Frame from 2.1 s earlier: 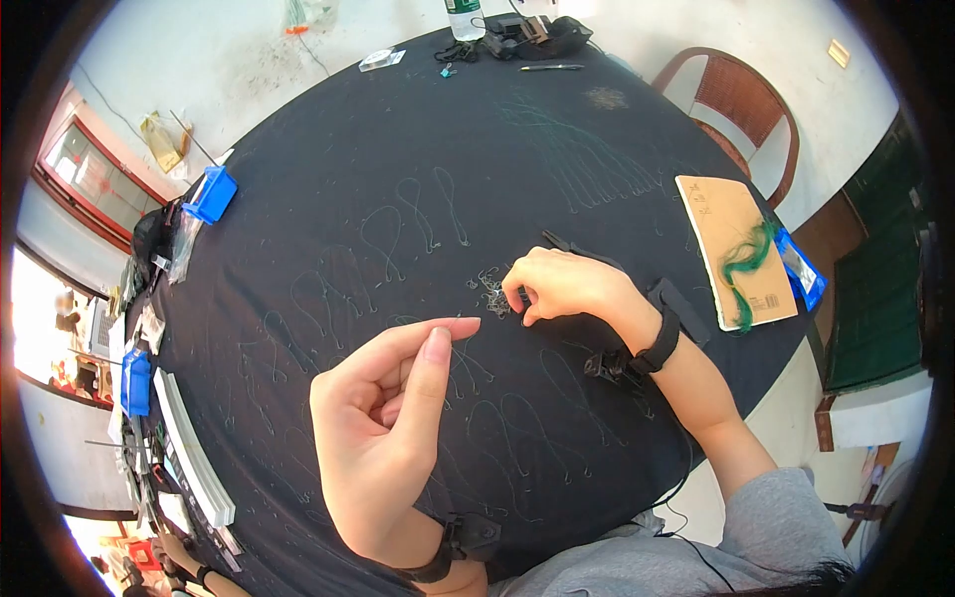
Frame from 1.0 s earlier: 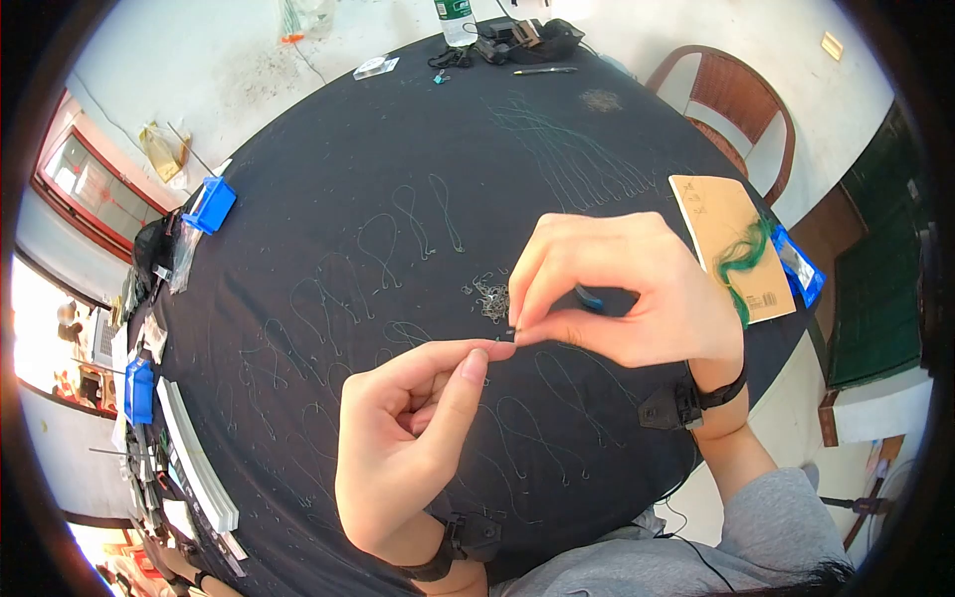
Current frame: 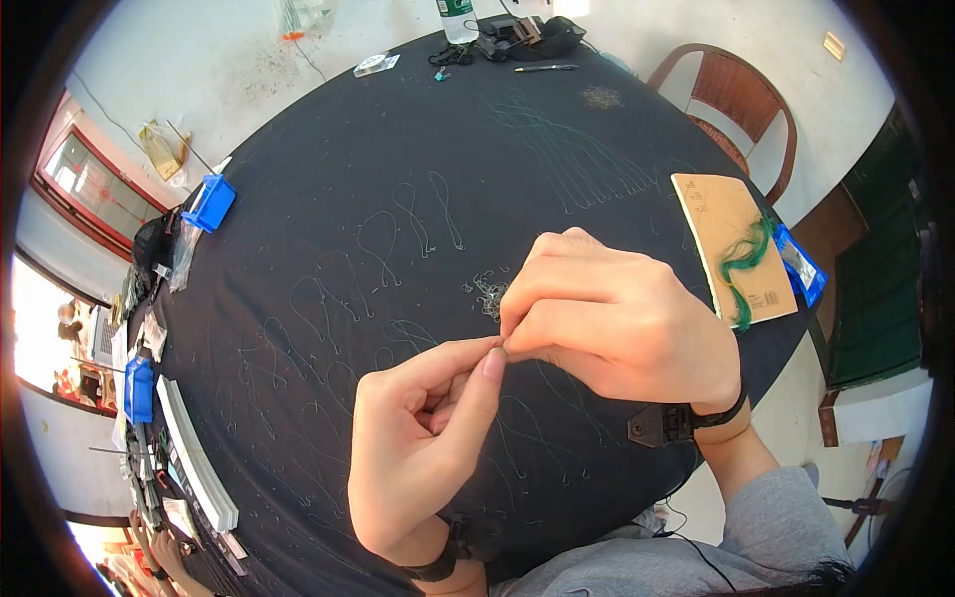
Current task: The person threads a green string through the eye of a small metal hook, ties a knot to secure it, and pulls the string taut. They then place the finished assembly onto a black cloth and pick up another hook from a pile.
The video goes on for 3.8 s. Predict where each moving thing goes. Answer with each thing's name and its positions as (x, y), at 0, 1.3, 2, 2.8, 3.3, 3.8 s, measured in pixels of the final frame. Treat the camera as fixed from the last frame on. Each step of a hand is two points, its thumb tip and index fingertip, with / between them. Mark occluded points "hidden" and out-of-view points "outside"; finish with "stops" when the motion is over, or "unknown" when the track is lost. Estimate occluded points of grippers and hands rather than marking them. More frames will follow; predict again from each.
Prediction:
small metal hook: (501, 342) (495, 341) (484, 346) stops
right hand: (534, 356)/(532, 346) (522, 357)/(525, 337) (499, 314)/(484, 356) (518, 337)/(506, 334) (515, 338)/(508, 335) (509, 337)/(503, 333)

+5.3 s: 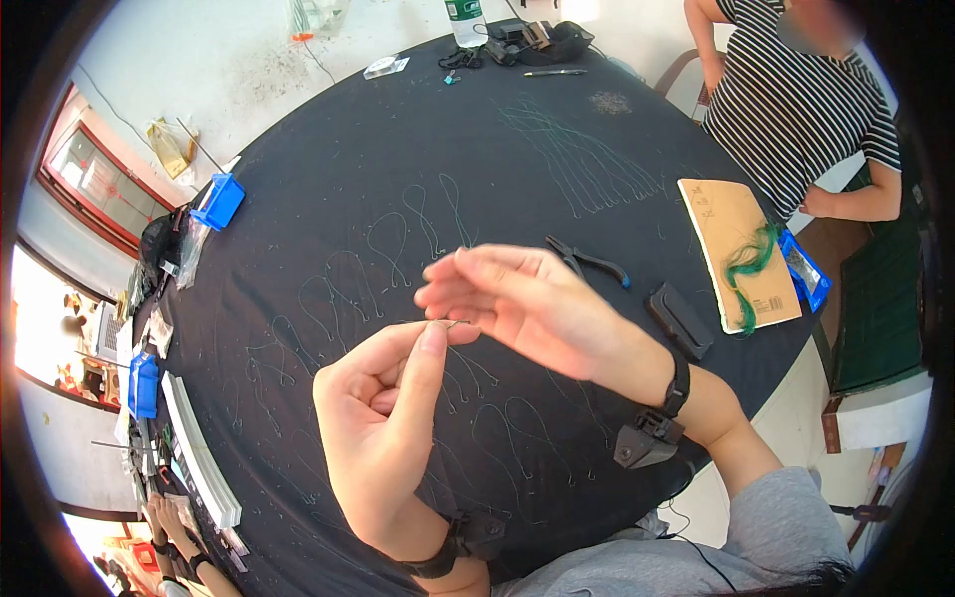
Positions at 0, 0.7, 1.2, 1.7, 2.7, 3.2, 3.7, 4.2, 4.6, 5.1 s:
small metal hook: (463, 322) (476, 339) (492, 341) (485, 345) (481, 345) (480, 343) (486, 345) (488, 347) (479, 350) (472, 350)
thin green string: (446, 310) (504, 251) (487, 306) (479, 315) (476, 319) (474, 316) (476, 319) (478, 322) (478, 327) (473, 339)
left hand: (435, 328)/(458, 327) (448, 343)/(471, 342) (465, 346)/(490, 340) (443, 340)/(482, 345) (462, 349)/(481, 339) (465, 362)/(480, 340) (480, 367)/(486, 342) (468, 356)/(482, 342) (460, 355)/(476, 346) (451, 357)/(470, 352)
right hand: (478, 255)/(434, 272) (555, 173)/(536, 155) (525, 276)/(505, 236) (512, 298)/(489, 261) (520, 304)/(503, 272) (521, 305)/(503, 272) (511, 307)/(489, 274) (518, 304)/(502, 277) (505, 310)/(495, 289) (507, 336)/(487, 316)

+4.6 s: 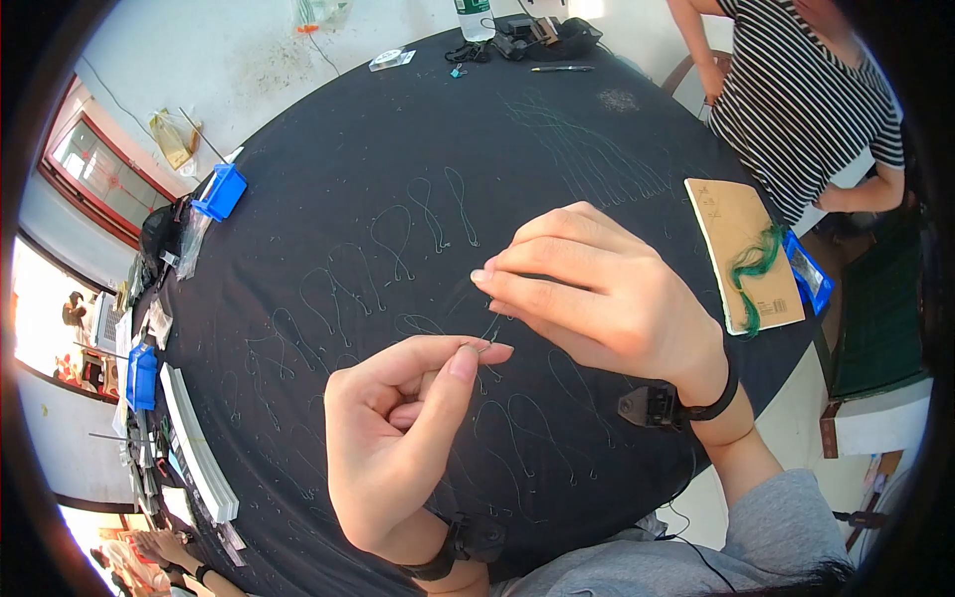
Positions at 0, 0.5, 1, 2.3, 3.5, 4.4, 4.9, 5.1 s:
small metal hook: (488, 345) (480, 344) (476, 347) (456, 341) (476, 350) (482, 367) (444, 355) (442, 352)
thin green string: (486, 321) (482, 333) (473, 335) (461, 349) (499, 384) (485, 353) (441, 369) (445, 371)
left hand: (468, 349)/(484, 340) (459, 351)/(478, 346) (448, 352)/(468, 347) (430, 347)/(449, 341) (459, 359)/(476, 356) (462, 370)/(481, 362) (413, 361)/(434, 354) (408, 359)/(428, 353)
right hand: (515, 304)/(505, 282) (516, 330)/(497, 310) (505, 321)/(485, 313) (503, 381)/(506, 367) (509, 353)/(500, 326) (486, 328)/(467, 315) (464, 375)/(448, 362) (509, 391)/(492, 369)

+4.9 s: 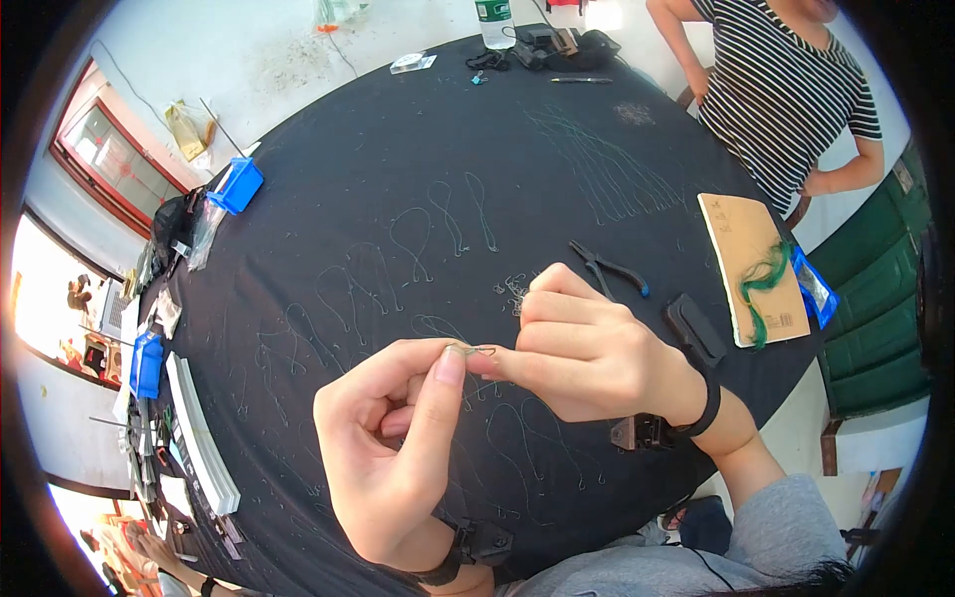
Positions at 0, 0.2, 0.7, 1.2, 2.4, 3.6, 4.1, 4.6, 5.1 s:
small metal hook: (482, 349) (480, 347) (486, 334) (501, 341) (509, 358) (497, 323) (502, 327) (526, 341) (552, 356)
thin green string: (476, 364) (480, 366) (498, 362) (502, 370) (510, 357) (495, 353) (498, 350) (536, 354) (527, 334)
left hand: (453, 354)/(472, 349) (447, 352)/(465, 347) (463, 342)/(479, 337) (482, 349)/(494, 346) (490, 364)/(507, 357) (466, 336)/(482, 334) (478, 341)/(489, 335) (523, 364)/(532, 354) (525, 358)/(533, 360)
right hand: (494, 372)/(483, 357) (538, 387)/(526, 365) (557, 399)/(528, 361) (560, 406)/(527, 369) (511, 343)/(508, 332) (555, 407)/(534, 366) (555, 406)/(522, 370) (560, 355)/(542, 327) (534, 324)/(533, 307)

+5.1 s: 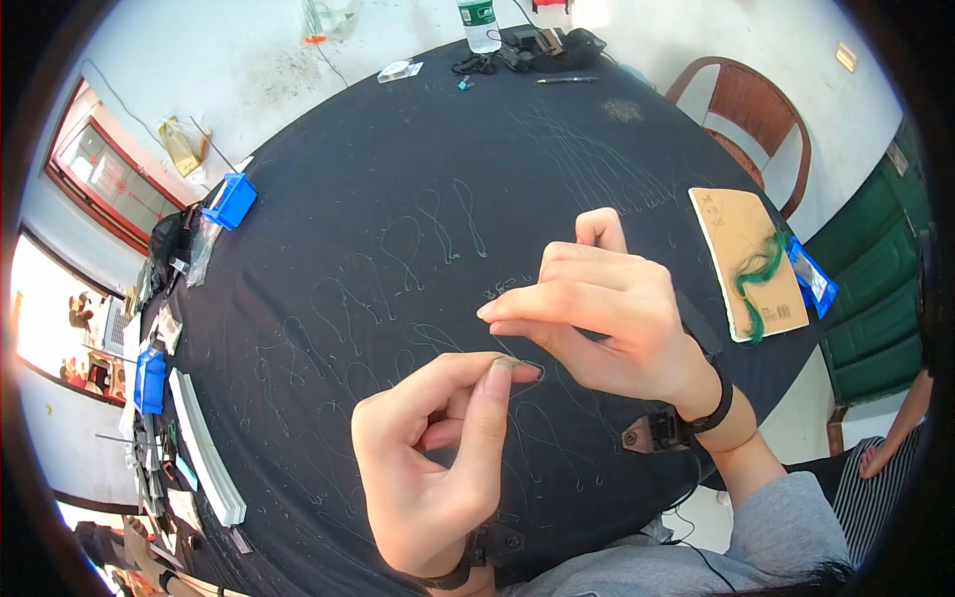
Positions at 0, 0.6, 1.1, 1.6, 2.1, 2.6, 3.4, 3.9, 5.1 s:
small metal hook: (528, 366) (456, 342) (478, 334) (533, 357) (533, 368) (475, 353) (478, 332) (493, 329) (529, 361)
thin green string: (503, 345) (459, 356) (479, 357) (522, 351) (508, 349) (469, 357) (486, 368) (487, 361) (515, 361)
left hand: (500, 369)/(510, 370) (423, 351)/(438, 346) (460, 347)/(471, 340) (506, 364)/(518, 360) (501, 374)/(512, 363) (440, 355)/(455, 349) (449, 341)/(463, 335) (467, 344)/(477, 331) (501, 365)/(513, 367)
right hand: (511, 334)/(506, 318) (515, 383)/(505, 367) (539, 414)/(506, 381) (553, 343)/(528, 320) (537, 333)/(518, 318) (532, 385)/(519, 370) (536, 418)/(517, 387) (551, 411)/(507, 391) (514, 337)/(505, 333)

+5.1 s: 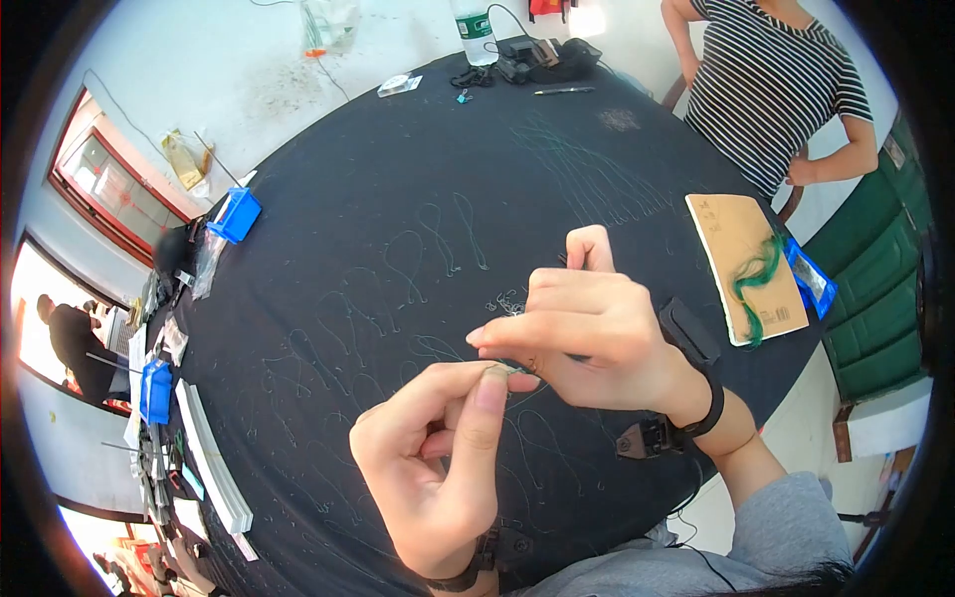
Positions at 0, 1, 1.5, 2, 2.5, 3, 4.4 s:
small metal hook: (521, 370) (468, 346) (510, 355) (549, 362) (538, 378) (494, 365) (494, 333)
thin green string: (509, 370) (469, 371) (502, 353) (527, 355) (515, 352) (485, 363) (484, 358)
left hand: (493, 374)/(507, 377) (443, 351)/(458, 347) (493, 355)/(500, 352) (520, 370)/(530, 362) (507, 380)/(519, 374) (471, 371)/(483, 368) (461, 342)/(477, 328)
right hand: (509, 348)/(499, 344) (531, 412)/(501, 391) (554, 405)/(520, 371) (546, 345)/(526, 323) (534, 331)/(522, 322) (517, 359)/(502, 351) (537, 427)/(509, 385)

